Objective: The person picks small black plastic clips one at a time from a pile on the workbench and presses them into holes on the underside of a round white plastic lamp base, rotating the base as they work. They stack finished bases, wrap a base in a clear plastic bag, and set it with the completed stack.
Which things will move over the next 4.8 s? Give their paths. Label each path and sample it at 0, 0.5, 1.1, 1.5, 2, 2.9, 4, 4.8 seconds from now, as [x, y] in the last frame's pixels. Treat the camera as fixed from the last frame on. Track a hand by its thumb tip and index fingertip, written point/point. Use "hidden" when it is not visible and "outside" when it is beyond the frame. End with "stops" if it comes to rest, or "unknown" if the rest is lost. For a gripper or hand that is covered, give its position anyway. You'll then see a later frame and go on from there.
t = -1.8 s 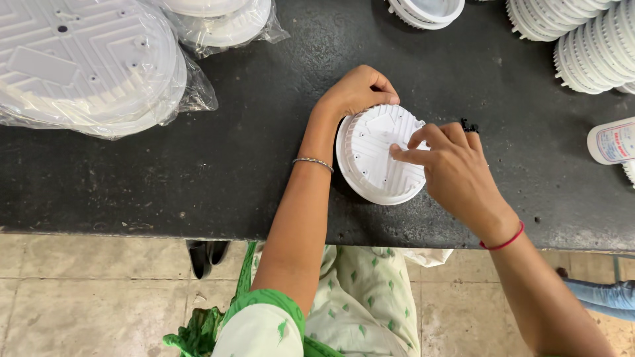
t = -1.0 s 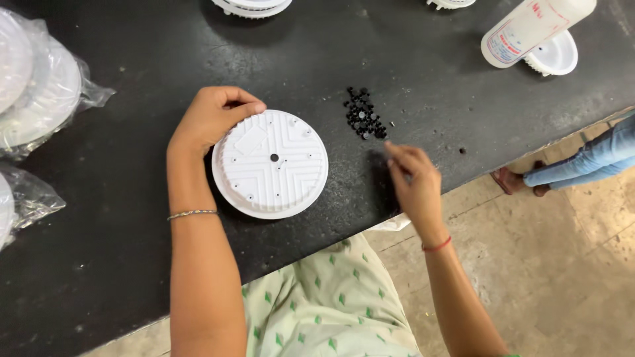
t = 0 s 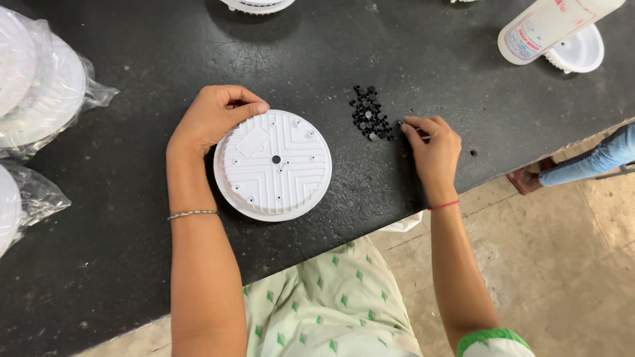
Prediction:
round white plastic lamp base: [273, 165] [286, 162] [290, 160] stops
small silver metal pin: [400, 123] [399, 119] [370, 117] [329, 130] [321, 133] [317, 132] [320, 132] [310, 121]
left hand: [264, 109]/[263, 108] [274, 107]/[274, 105] [276, 106]/[276, 106] stops
right hand: [406, 127]/[409, 120] [405, 122]/[408, 117] [375, 118]/[375, 110] [341, 121]/[333, 117] [325, 133]/[323, 125] [328, 130]/[319, 127] [326, 133]/[320, 125] [315, 121]/[311, 113]

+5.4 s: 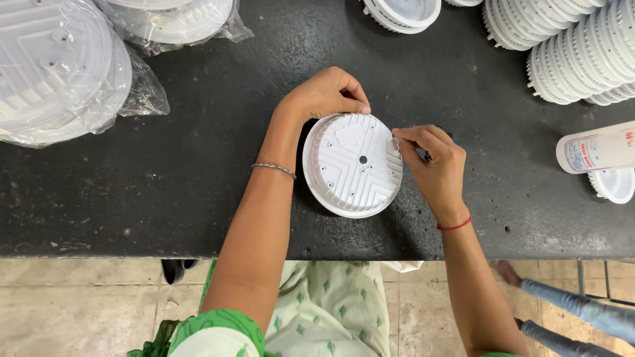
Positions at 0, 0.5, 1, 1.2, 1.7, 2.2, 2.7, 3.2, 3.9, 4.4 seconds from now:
small silver metal pin: [394, 136] [358, 150] [315, 167] [311, 168] [311, 169] [311, 169] [327, 178] [323, 186] [322, 186] hidden
right hand: [400, 138]/[399, 132] [402, 137]/[403, 128] [334, 171]/[330, 161] [329, 171]/[326, 162] [331, 172]/[324, 163] [330, 170]/[326, 159] [345, 181]/[342, 171] [342, 187]/[337, 177] [339, 188]/[335, 177] [329, 190]/[333, 180]

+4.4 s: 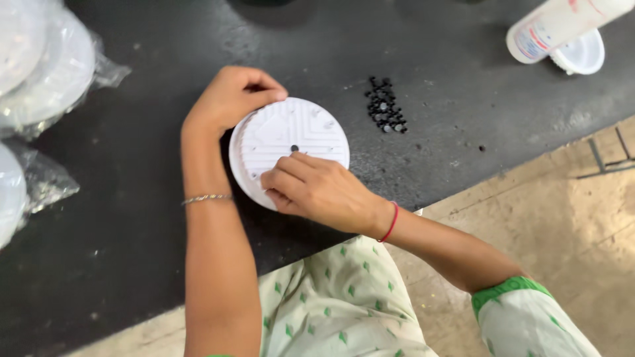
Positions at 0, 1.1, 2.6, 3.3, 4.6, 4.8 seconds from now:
round white plastic lamp base: [290, 153] [252, 112] hidden outside hidden hidden
round white plastic lamp base: hidden [301, 158] [301, 158] [301, 158] [306, 136] [295, 144]
left hand: [280, 98]/[280, 95] [197, 72]/[209, 69] unknown
right hand: [272, 192]/[270, 182] [434, 113]/[431, 108] [423, 111]/[419, 108] [341, 197]/[340, 181] [356, 156]/[353, 154] [386, 151]/[384, 144]

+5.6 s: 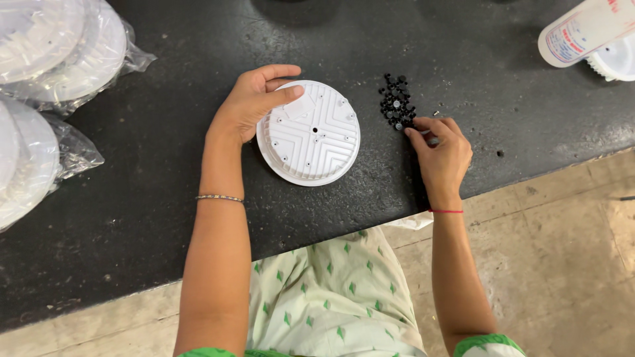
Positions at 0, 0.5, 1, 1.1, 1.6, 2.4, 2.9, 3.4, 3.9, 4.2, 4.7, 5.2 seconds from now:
round white plastic lamp base: [309, 133] [318, 130] [322, 127] [323, 128] [323, 127] [321, 129] [319, 130] [311, 132] [302, 134] [301, 135] [300, 134] [312, 131]
small silver metal pin: [436, 113] [436, 113] [436, 113] [436, 113] [436, 113] [436, 113] [436, 113] [436, 113] [436, 113] [436, 113] [405, 124] [372, 136]
small black plastic clip: [409, 125] [376, 114] [314, 128] stops
left hand: [299, 93]/[298, 71] [310, 91]/[306, 67] [315, 87]/[312, 64] [315, 88]/[312, 64] [316, 87]/[311, 63] [315, 92]/[307, 61] [313, 92]/[299, 56] [304, 93]/[295, 59] [292, 94]/[286, 65] [290, 89]/[286, 66] [289, 89]/[285, 67] [298, 88]/[293, 64]
right hand: [411, 130]/[417, 121] [384, 118]/[386, 107] [330, 128]/[321, 118] [330, 129]/[322, 119] [337, 117]/[332, 97] [330, 130]/[305, 62] [329, 131]/[300, 67] [317, 125]/[298, 65] [342, 166]/[342, 148] [439, 118]/[442, 109] [430, 112]/[435, 111] [384, 130]/[382, 125]

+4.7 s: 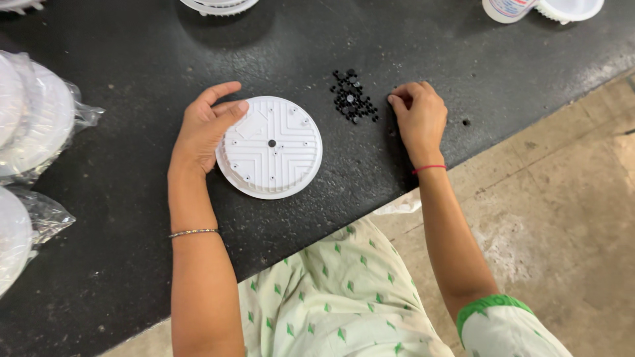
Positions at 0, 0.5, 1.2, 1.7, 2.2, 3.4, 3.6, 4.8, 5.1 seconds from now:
round white plastic lamp base: [269, 148] [280, 142] [284, 141] [283, 142] [286, 141] [277, 145] stops
small silver metal pin: [363, 116] [334, 135] [312, 117] [309, 120] [313, 117] [300, 103] [295, 109] stops
left hand: [246, 108]/[239, 86] [255, 104]/[248, 82] [262, 103]/[250, 79] [262, 104]/[248, 78] [266, 106]/[253, 80] [258, 107]/[246, 82] stops
right hand: [393, 97]/[397, 95] [346, 127]/[343, 122] [322, 117]/[321, 108] [320, 116]/[316, 108] [326, 116]/[322, 106] [311, 104]/[309, 95] [307, 110]/[303, 102] [309, 110]/[304, 105] [306, 109]/[301, 100]

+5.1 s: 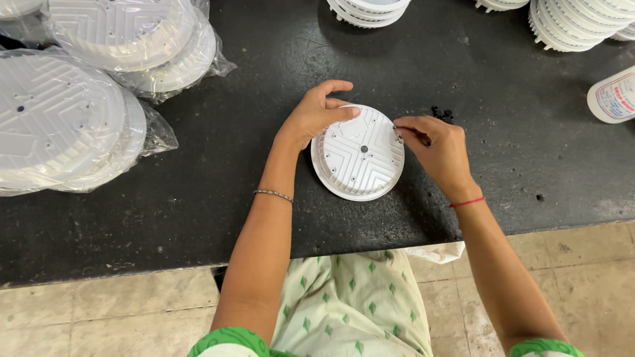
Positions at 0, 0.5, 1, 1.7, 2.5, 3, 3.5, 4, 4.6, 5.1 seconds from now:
round white plastic lamp base: [357, 153] [367, 150] [374, 149] stops
small silver metal pin: [395, 127] [367, 138] [337, 151] [337, 150] [337, 150] [347, 152] [346, 165] stops
left hand: [357, 113]/[348, 86] [364, 110]/[357, 83] [371, 107]/[363, 81] stops
right hand: [400, 131]/[399, 121] [397, 129]/[398, 119] [344, 155]/[342, 146] [344, 154]/[340, 146] [344, 154]/[339, 142] [352, 154]/[350, 145] [356, 169]/[348, 159] stops

